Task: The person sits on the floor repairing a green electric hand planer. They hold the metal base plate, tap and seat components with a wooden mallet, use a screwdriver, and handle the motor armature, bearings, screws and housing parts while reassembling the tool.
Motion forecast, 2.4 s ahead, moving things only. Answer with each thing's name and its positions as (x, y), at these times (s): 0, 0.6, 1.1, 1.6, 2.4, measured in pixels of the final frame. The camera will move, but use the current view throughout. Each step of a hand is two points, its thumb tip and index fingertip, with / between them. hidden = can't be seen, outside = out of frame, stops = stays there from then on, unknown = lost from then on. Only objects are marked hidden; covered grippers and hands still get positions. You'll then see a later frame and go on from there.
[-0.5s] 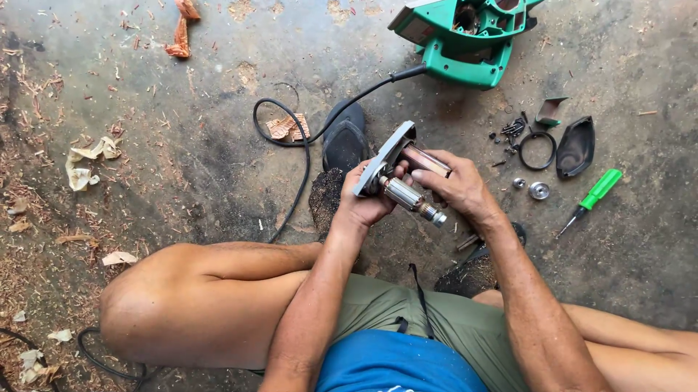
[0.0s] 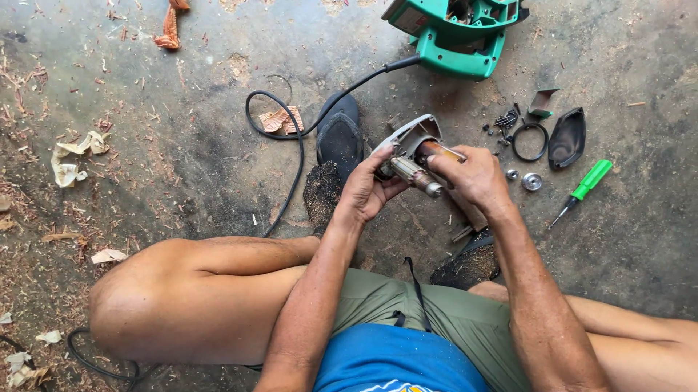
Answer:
grey metal plate with motor armature and cutter drum: (412, 152) (427, 153) (439, 165) (433, 179) (400, 133)
left hand: (383, 145)/(396, 145) (380, 144)/(405, 140) (433, 190)/(415, 144) (431, 180)/(426, 138) (403, 141)/(383, 102)
right hand: (434, 162)/(442, 162) (445, 169)/(446, 138) (445, 165)/(443, 152) (438, 158)/(431, 140) (419, 125)/(414, 113)

